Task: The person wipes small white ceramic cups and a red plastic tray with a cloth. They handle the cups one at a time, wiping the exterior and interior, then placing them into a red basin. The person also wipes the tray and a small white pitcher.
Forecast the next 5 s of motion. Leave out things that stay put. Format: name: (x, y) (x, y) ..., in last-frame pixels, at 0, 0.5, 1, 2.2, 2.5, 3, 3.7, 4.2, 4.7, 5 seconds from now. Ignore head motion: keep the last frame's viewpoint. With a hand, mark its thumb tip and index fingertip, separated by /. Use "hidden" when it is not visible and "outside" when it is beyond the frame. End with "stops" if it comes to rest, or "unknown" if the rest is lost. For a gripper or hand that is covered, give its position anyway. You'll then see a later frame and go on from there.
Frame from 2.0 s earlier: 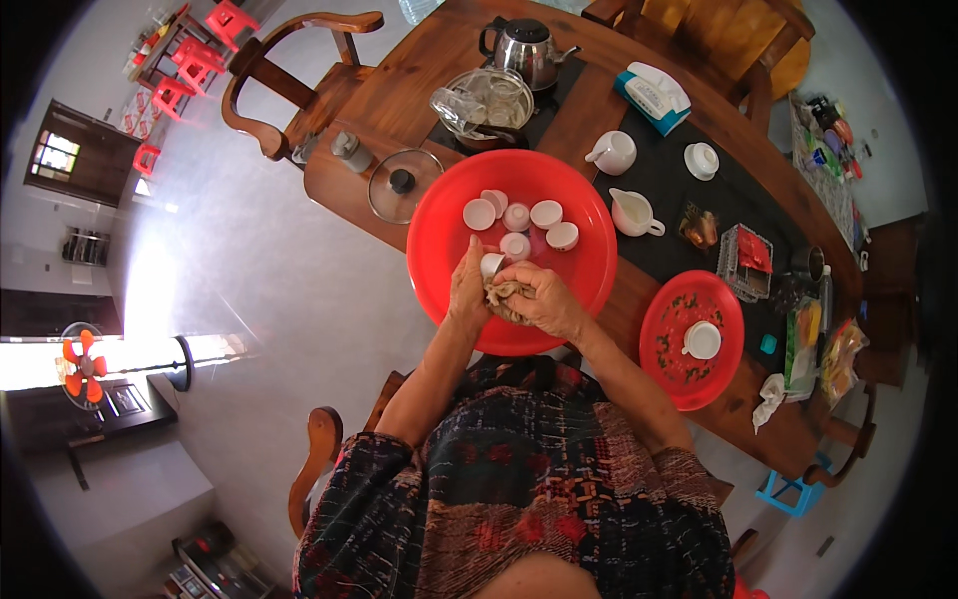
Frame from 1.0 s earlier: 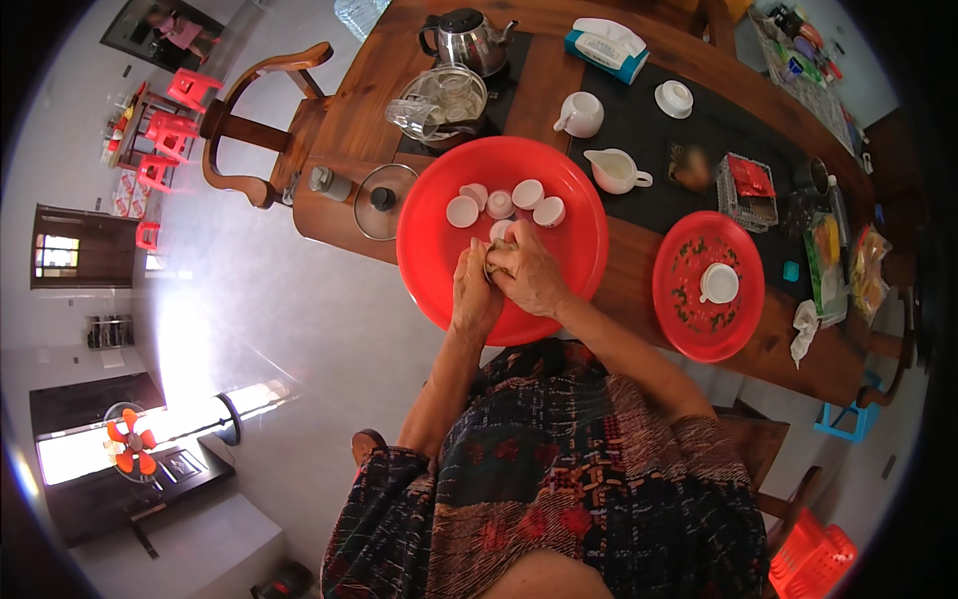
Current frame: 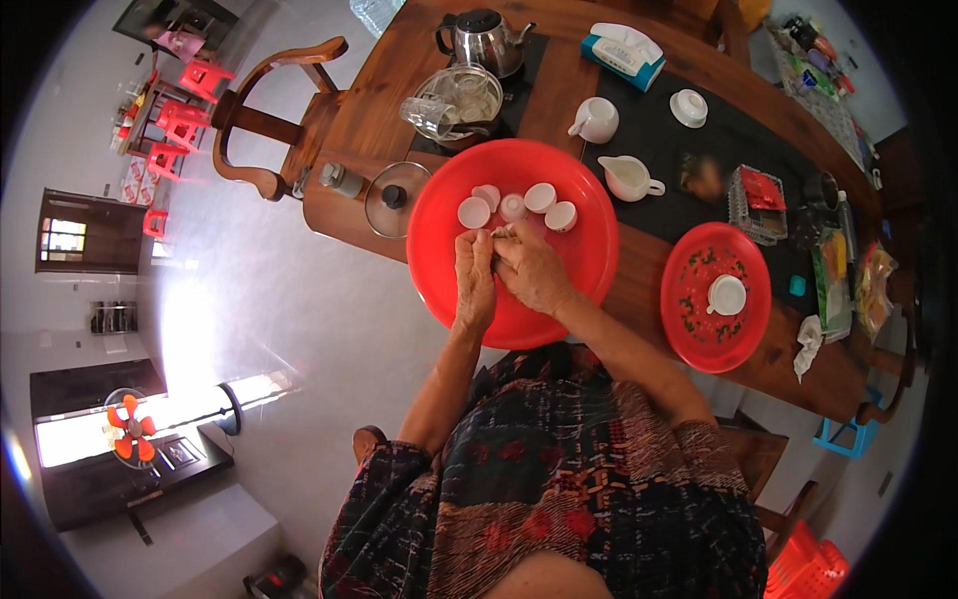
small white ceramic cup: (471, 249) (466, 241) (472, 232) (688, 272) (691, 284) stops
small white ceramic cup: (561, 216) (561, 216) (561, 216) (561, 216) (561, 216) (561, 222) (504, 242) (499, 245) (518, 256) (511, 239)
beige wiping cloth: (500, 249) (506, 270) (523, 277) (536, 288) stops
left hand: (477, 234)/(494, 234) (438, 228)/(466, 221) (438, 221)/(463, 209) (511, 264)/(509, 249) (532, 281)/(533, 264) (530, 287)/(522, 273) (508, 244)/(513, 233) (496, 238)/(494, 232) (509, 245)/(503, 245) (506, 231)/(509, 227)
right hand: (495, 261)/(488, 246) (517, 275)/(508, 261) (528, 291)/(514, 276) (696, 263)/(690, 261) (700, 274)/(694, 260) (565, 234)/(567, 237) (519, 246)/(522, 234) (505, 241)/(505, 263) (518, 234)/(526, 232) (519, 231)/(518, 225)

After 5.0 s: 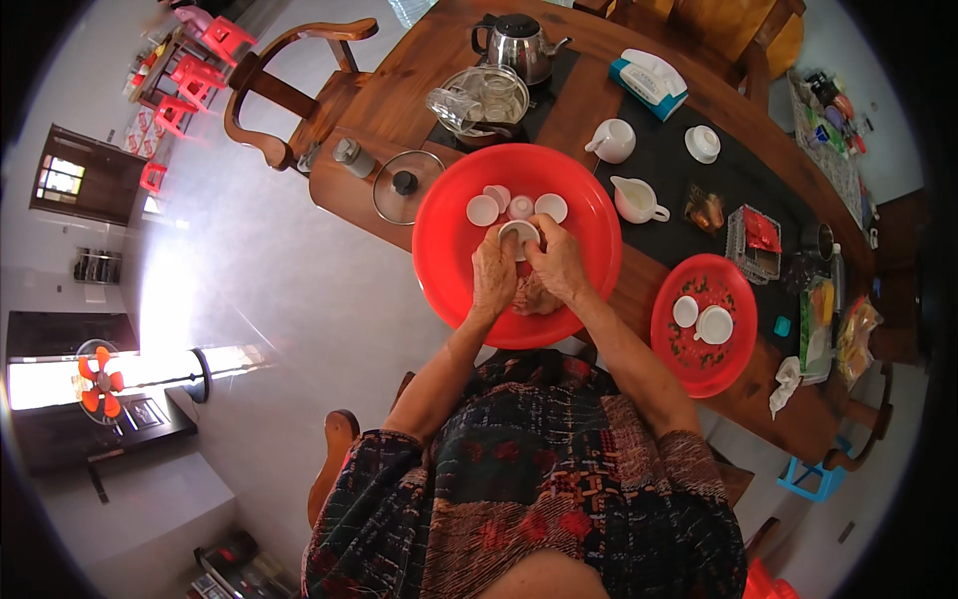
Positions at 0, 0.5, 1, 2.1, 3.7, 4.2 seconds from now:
small white ceramic cup: (518, 240) (478, 242) hidden (516, 248) (515, 246) (515, 263)
beige wiping cloth: (534, 295) (531, 302) (505, 244) (539, 242) (553, 242) (527, 248)
left hand: (513, 232)/(516, 229) (479, 235)/(484, 234) (503, 234)/(522, 226) (515, 248)/(526, 240) (496, 233)/(511, 228) (491, 236)/(525, 240)
right hand: (526, 234)/(526, 228) (522, 300)/(515, 288) (495, 265)/(487, 233) (530, 235)/(516, 216) (544, 241)/(539, 225) (521, 263)/(512, 243)

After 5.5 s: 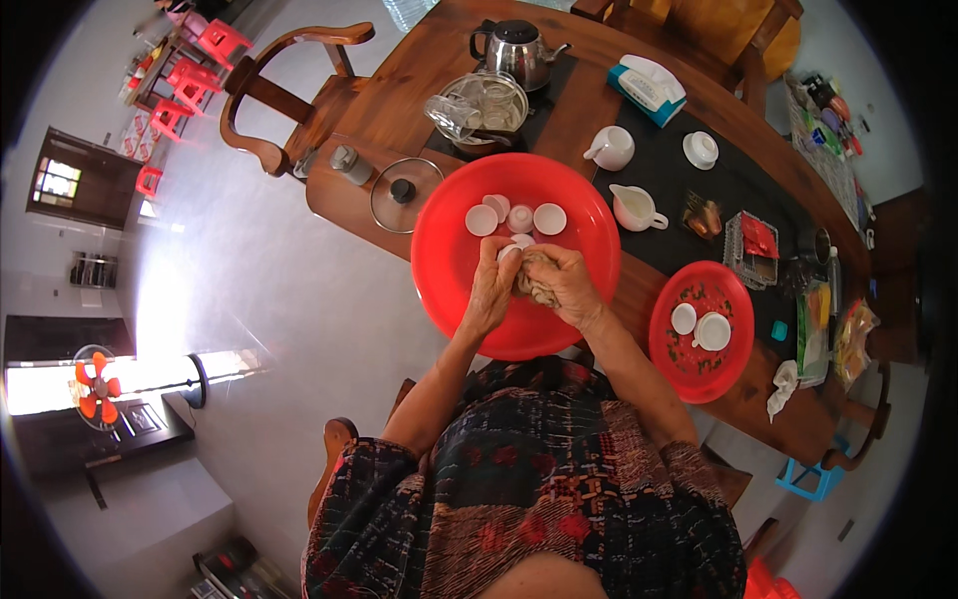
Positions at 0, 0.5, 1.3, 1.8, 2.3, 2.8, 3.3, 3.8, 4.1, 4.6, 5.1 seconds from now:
small white ceramic cup: (509, 256) (479, 258) (492, 247) (492, 264) (681, 290) (684, 318) stops
small white ceramic cup: (522, 241) (522, 241) (522, 241) (522, 241) (522, 241) (522, 241) (522, 246) (521, 260) (520, 260) (519, 259) (520, 247)
beige wiping cloth: (537, 280) (538, 280) (542, 287) (550, 286) (557, 285) (557, 285) (551, 286) (546, 265) (542, 256) (530, 258) (523, 261)
left hand: (514, 250)/(514, 247) (458, 245)/(480, 242) (469, 233)/(499, 227) (480, 251)/(501, 241) (506, 252)/(507, 248) (532, 283)/(534, 272) (523, 262)/(508, 236) (530, 274)/(509, 253) (533, 274)/(520, 254) (523, 266)/(531, 255) (503, 251)/(522, 242)
right hand: (529, 265)/(518, 260) (534, 291)/(534, 279) (539, 290)/(533, 269) (517, 270)/(507, 246) (691, 284)/(694, 278) (694, 311)/(697, 299) (549, 292)/(542, 272) (541, 263)/(539, 240) (542, 249)/(534, 236) (537, 261)/(526, 248) (529, 278)/(519, 257)

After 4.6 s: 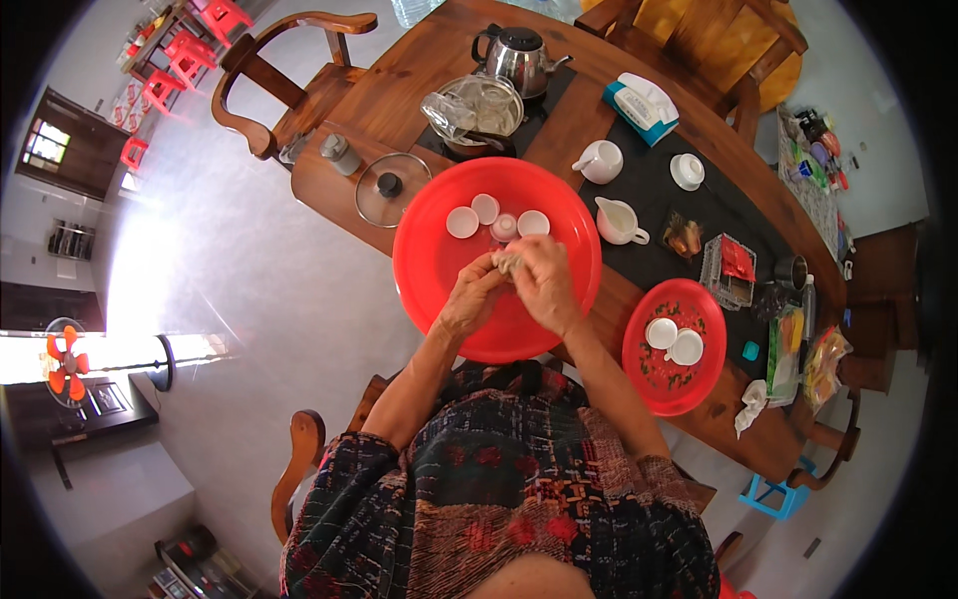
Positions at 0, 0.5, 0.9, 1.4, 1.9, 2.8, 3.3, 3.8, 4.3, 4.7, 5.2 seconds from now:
small white ceramic cup: (503, 262) (504, 250) (507, 253) (508, 276) (502, 281) (504, 287) (498, 270) (499, 275) (501, 280) (473, 255) (457, 262)
beige wiping cloth: (513, 262) (507, 264) (533, 254) (526, 269) (522, 290) (556, 258) (506, 290) (516, 290) (553, 262) (518, 292) (520, 287)
left hand: (505, 270)/(513, 259) (486, 253)/(506, 245) (487, 252)/(505, 241) (497, 257)/(514, 254) (487, 254)/(498, 252) (485, 256)/(513, 268) (480, 248)/(503, 257) (483, 253)/(498, 259) (485, 252)/(506, 260) (452, 233)/(472, 243) (434, 242)/(453, 246)
right hand: (520, 266)/(510, 251) (510, 281)/(503, 260) (537, 246)/(527, 231) (530, 256)/(522, 244) (518, 277)/(514, 263) (554, 251)/(562, 240) (510, 311)/(502, 272) (516, 285)/(503, 265) (564, 260)/(553, 241) (511, 296)/(514, 268) (511, 299)/(499, 275)

